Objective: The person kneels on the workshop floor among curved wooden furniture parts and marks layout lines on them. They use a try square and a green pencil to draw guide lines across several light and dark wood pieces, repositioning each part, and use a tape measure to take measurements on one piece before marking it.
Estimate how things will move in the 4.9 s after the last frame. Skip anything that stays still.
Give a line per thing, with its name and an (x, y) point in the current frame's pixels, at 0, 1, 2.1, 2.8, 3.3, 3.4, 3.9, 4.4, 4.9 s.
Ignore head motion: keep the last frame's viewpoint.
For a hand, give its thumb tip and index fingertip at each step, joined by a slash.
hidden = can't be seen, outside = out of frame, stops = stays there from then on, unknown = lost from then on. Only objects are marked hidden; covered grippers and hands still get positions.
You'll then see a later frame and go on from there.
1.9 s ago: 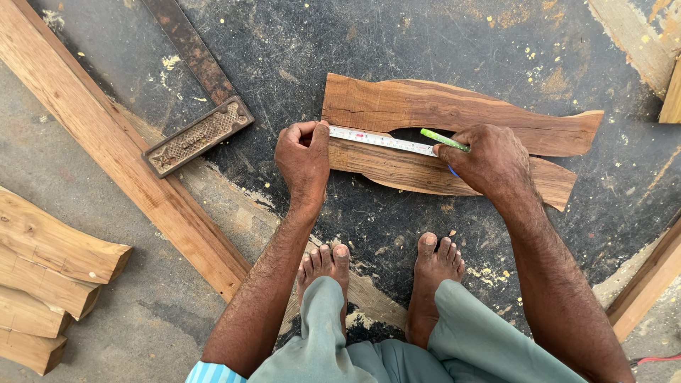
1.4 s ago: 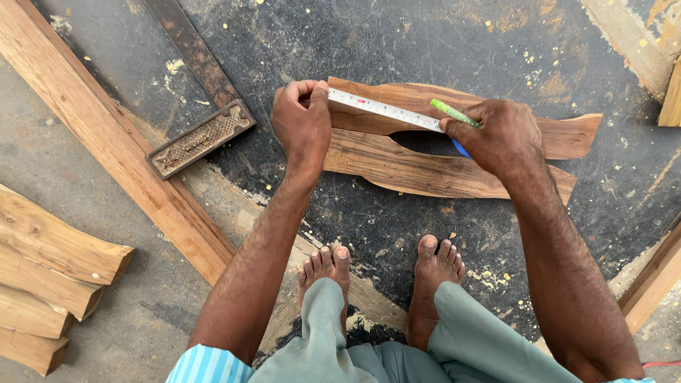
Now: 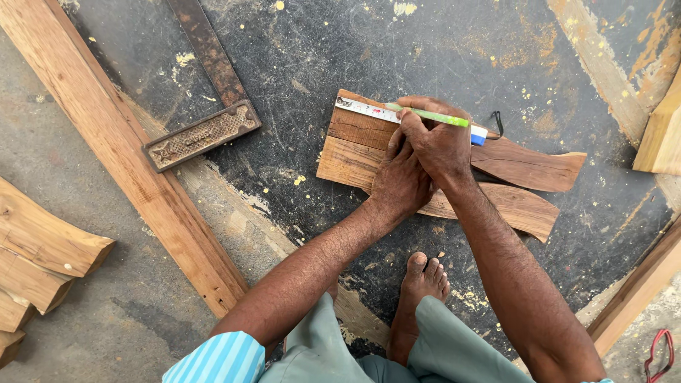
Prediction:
blue and white tape measure: (478, 135) (480, 135) (459, 124) (433, 196) (425, 195) (431, 195) (456, 200) stops
green pencil: (428, 115) (431, 115) (457, 131) (441, 201) (445, 203) (432, 196) (413, 187) stops
left hand: (443, 173)/(441, 134) (444, 175)/(442, 135) (435, 154)/(433, 116) (418, 232)/(409, 190) (419, 227)/(409, 190) (420, 230)/(412, 190) (423, 235)/(420, 195) stops
right hand: (406, 113)/(404, 102) (401, 115)/(402, 107) (439, 129)/(464, 114) (418, 194)/(436, 190) (429, 187)/(425, 175) (407, 184)/(405, 180) (385, 182)/(386, 171) stops

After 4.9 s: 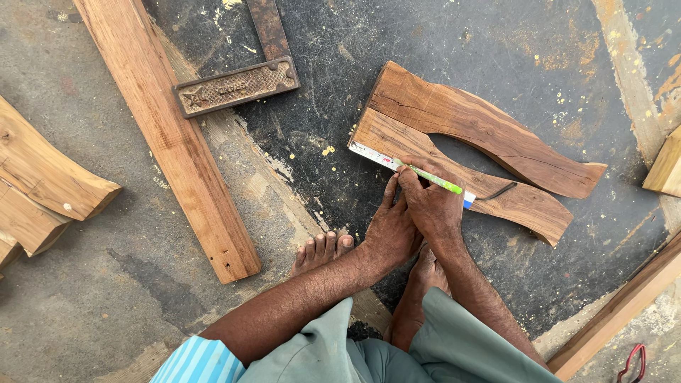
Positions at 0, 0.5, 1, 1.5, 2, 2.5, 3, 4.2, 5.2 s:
blue and white tape measure: (467, 200) (420, 217) (378, 247) stops
green pencil: (431, 178) (433, 228) (391, 268) (369, 197) (370, 197) (370, 196) (370, 197) (373, 195) (423, 119)
metal try square: (272, 39) (272, 39) (271, 18) (371, 133) (376, 136) (375, 136) (375, 136) (376, 136) (385, 129)
left hand: (429, 230)/(432, 190) (403, 208)/(405, 195) (263, 106)/(246, 62) (321, 203)/(328, 149) (354, 169)/(384, 98) (353, 172)/(380, 101) (352, 171)/(382, 98) (356, 171)/(383, 99) (363, 168)/(389, 100)
right hand: (401, 169)/(403, 161) (414, 229)/(416, 204) (364, 254)/(365, 237) (343, 191)/(335, 182) (346, 187)/(339, 177) (347, 187)/(338, 177) (347, 187)/(338, 177) (349, 187)/(341, 179) (416, 126)/(420, 117)

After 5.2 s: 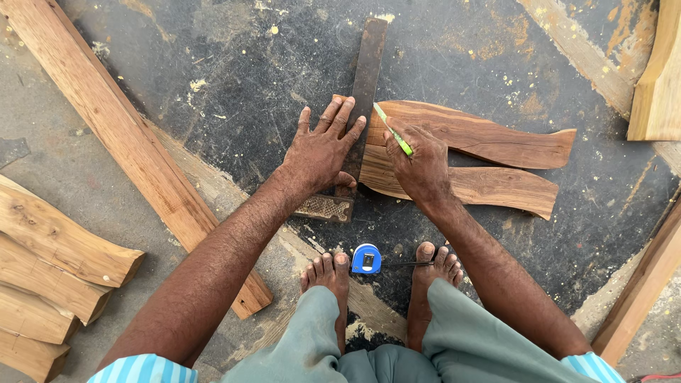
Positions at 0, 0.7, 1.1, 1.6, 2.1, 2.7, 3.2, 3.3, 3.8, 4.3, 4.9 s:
blue and white tape measure: (367, 260) (367, 260) (367, 260) (367, 260) (360, 260) (333, 254) (327, 259) (330, 253) (327, 284) (293, 154) (293, 153)
green pencil: (393, 130) (396, 139) (392, 127) (364, 211) (357, 251) (359, 245) (363, 239) (369, 234) (377, 236) (453, 150) (444, 152)
metal try square: (355, 149) (354, 149) (354, 147) (353, 148) (244, 110) stops
left hand: (354, 187)/(361, 121) (355, 187)/(362, 121) (354, 189)/(361, 122) (354, 185)/(355, 116) (271, 133)/(252, 135) (331, 224)/(353, 220) (331, 237)/(338, 216) (332, 242)/(339, 217) (348, 263)/(357, 251) (327, 144)/(324, 140) (325, 144)/(326, 139)
right hand: (388, 138)/(391, 129) (396, 140)/(393, 145) (392, 135)/(392, 124) (351, 215)/(353, 218) (352, 274)/(359, 244) (337, 272)/(336, 226) (345, 268)/(336, 245) (350, 261)/(338, 236) (356, 261)/(349, 241) (437, 154)/(435, 159) (428, 154)/(429, 156)

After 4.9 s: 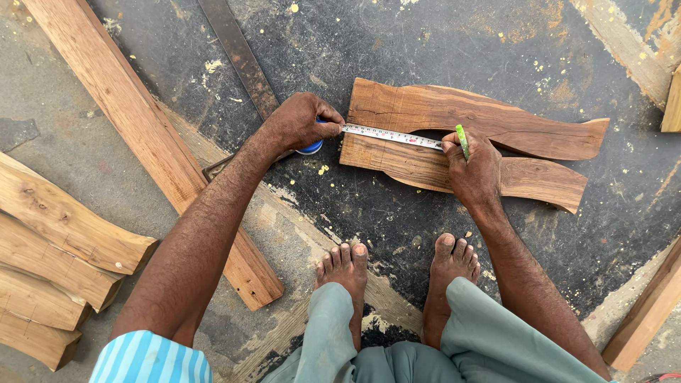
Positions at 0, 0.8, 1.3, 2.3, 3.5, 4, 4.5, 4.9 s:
blue and white tape measure: (312, 139) (313, 141) (314, 142) (315, 147) hidden (317, 244) stops
green pencil: (463, 143) (411, 164) (395, 156) (447, 158) (405, 198) (392, 179) (401, 173) (405, 168)
metal try square: (263, 100) (263, 100) (263, 100) (263, 100) (397, 145) (383, 136) (373, 130) (373, 124)
left hand: (340, 132)/(341, 127) (342, 132)/(342, 125) (344, 133)/(345, 125) (341, 138)/(341, 137) (351, 237)/(360, 202) (328, 204)/(311, 205) (355, 186)/(355, 181) (359, 173)/(357, 171)
right hand: (446, 144)/(447, 147) (385, 156)/(380, 145) (369, 147)/(369, 138) (423, 136)/(416, 130) (380, 207)/(381, 216) (367, 186)/(372, 196) (373, 180)/(370, 182) (388, 170)/(400, 149)

